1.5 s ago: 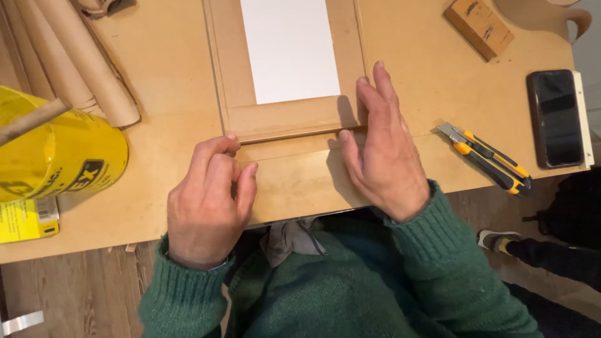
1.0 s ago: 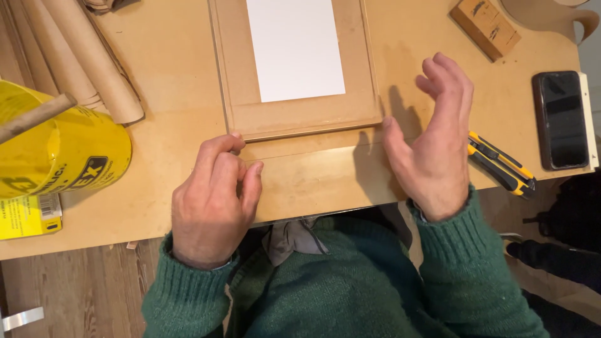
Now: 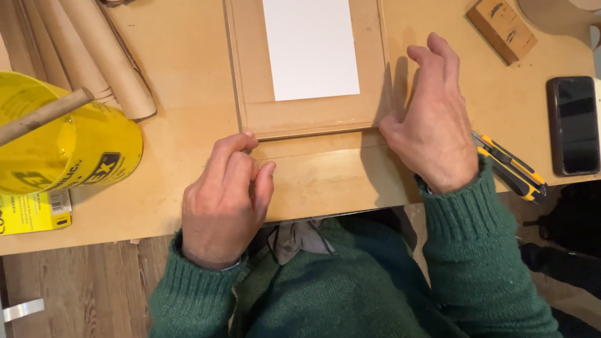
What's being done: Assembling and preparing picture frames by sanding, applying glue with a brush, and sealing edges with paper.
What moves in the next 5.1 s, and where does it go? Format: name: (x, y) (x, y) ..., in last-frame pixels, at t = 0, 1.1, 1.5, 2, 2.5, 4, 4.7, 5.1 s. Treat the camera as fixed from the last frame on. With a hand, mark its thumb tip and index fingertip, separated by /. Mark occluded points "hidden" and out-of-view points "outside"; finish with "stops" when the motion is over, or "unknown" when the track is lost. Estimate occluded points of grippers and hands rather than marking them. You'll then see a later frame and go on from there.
small wooden sanding block: (502, 30) (426, 36) (466, 29) (473, 44) stops
grey cloth rag: (299, 239) (299, 239) (299, 239) (313, 238) (341, 235) (331, 271) (336, 275) (344, 260)
left hand: (266, 165)/(251, 173) (231, 145)/(221, 150) (243, 221)/(244, 224) (302, 250)/(300, 218) (345, 294)/(321, 210) (279, 253)/(307, 233) (318, 261)/(328, 232) (339, 313)/(333, 257)
right hand: (397, 113)/(419, 46) (441, 59)/(462, 29) (467, 59)/(489, 23) (457, 155)/(474, 125) (381, 259)/(359, 186) (381, 312)/(366, 224) (375, 243)/(376, 190) (356, 288)/(359, 233)

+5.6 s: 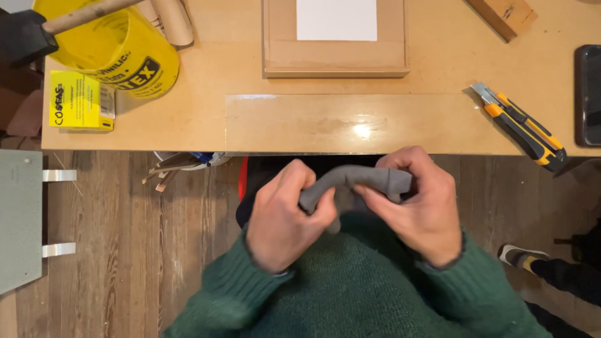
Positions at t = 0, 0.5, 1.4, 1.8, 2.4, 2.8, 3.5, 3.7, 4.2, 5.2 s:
grey cloth rag: (355, 178) (365, 148) outside outside outside (236, 31) (229, 55) (309, 30) outside outside
left hand: (331, 199)/(315, 190) (342, 211)/(358, 167) outside/(256, 13) outside/(254, 10) outside/(258, 13) outside/(258, 18) outside/(257, 13) outside/(259, 14) (273, 11)/(272, 13) (335, 99)/(344, 84)
right hand: (358, 195)/(376, 176) (366, 186)/(372, 136) (312, 37)/(282, 17) (404, 24)/(368, 19) (307, 29)/(291, 21) (279, 47)/(266, 37) (259, 77)/(260, 64) (334, 75)/(324, 66) (442, 58)/(427, 33) (445, 71)/(415, 45)

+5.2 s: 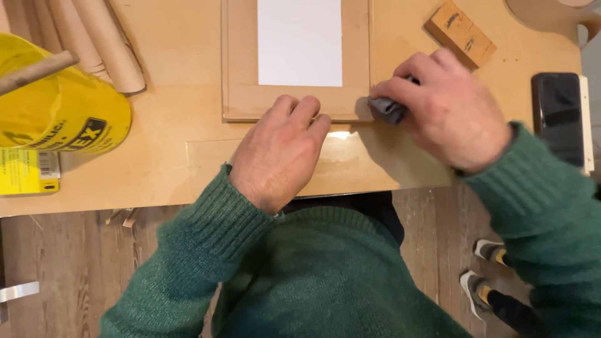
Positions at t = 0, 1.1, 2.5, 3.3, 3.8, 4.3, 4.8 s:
small wooden sanding block: (460, 34) (460, 34) (460, 34) (455, 28) (333, 80) (356, 98) (362, 101)
grey cloth rag: (389, 107) (405, 77) (459, 68) (499, 30) stops
left hand: (308, 143)/(317, 127) (306, 146)/(319, 119) (307, 142)/(318, 116) (320, 117)/(323, 89) (320, 111)/(329, 48) (345, 113)/(352, 84) (346, 117)/(358, 89)
right hand: (417, 110)/(385, 87) (402, 92)/(402, 59) (470, 81)/(448, 54) (463, 62)/(492, 24) (389, 114)/(404, 48) (373, 138)/(376, 80) (366, 133)/(374, 72)

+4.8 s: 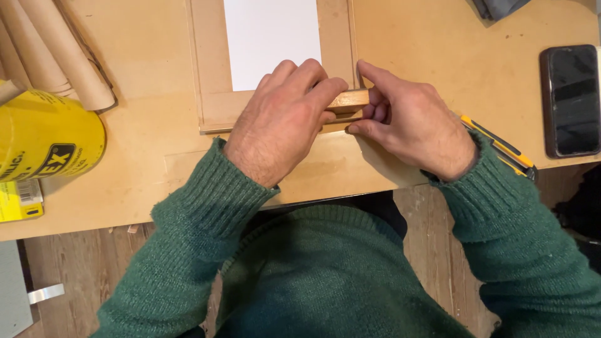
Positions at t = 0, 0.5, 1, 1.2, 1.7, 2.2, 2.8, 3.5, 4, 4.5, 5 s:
small wooden sanding block: (344, 101) (337, 93) (330, 91) (324, 90) (337, 98) (334, 99) (305, 97) (237, 108) (422, 12) (421, 14) (435, 18)
left hand: (330, 118)/(339, 87) (329, 115)/(331, 74) (334, 115)/(322, 59) (319, 115)/(305, 63) (323, 123)/(329, 75) (324, 128)/(332, 83) (216, 145)/(196, 86) (218, 142)/(209, 81) (200, 96)/(194, 105) (187, 116)/(192, 114) (188, 120)/(187, 109)
right hand: (355, 131)/(360, 65) (358, 130)/(366, 58) (359, 131)/(362, 52) (356, 133)/(363, 54) (350, 135)/(349, 54) (346, 132)/(341, 72) (334, 119)/(311, 83) (271, 124)/(238, 100) (436, 38)/(446, 8) (434, 42)/(445, 2) (415, 47)/(429, 15)

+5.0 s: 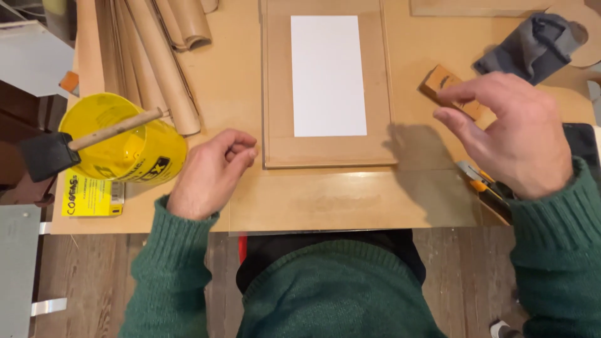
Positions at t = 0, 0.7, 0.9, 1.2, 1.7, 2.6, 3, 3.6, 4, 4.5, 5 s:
paper-backed picture frame with white panel: (479, 7) (479, 7) (479, 7) (479, 7) (479, 7) (479, 7) (479, 7) (479, 7) (479, 7) (479, 7) outside
left hand: (249, 152)/(248, 143) (269, 174)/(259, 142) (265, 174)/(255, 143) (252, 189)/(240, 158) (243, 200)/(218, 179) (238, 179)/(218, 169) (227, 179)/(216, 166) (240, 195)/(224, 170) (283, 138)/(255, 114) outside/(384, 5) outside/(398, 18)
right hand: (440, 113)/(451, 92) (364, 91)/(373, 60) (359, 100)/(364, 68) (407, 173)/(412, 149) (452, 195)/(466, 178) (451, 178)/(461, 172) (452, 183)/(468, 169) (465, 201)/(487, 174) outside outside outside

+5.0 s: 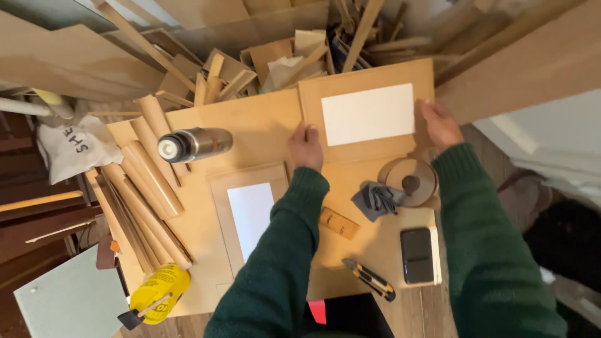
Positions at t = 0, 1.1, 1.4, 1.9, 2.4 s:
paper-backed picture frame with white panel: (368, 114) outside outside outside outside
left hand: (313, 126)/(311, 138) outside outside outside outside
right hand: (428, 103)/(426, 105) (287, 327)/(283, 291) outside outside outside

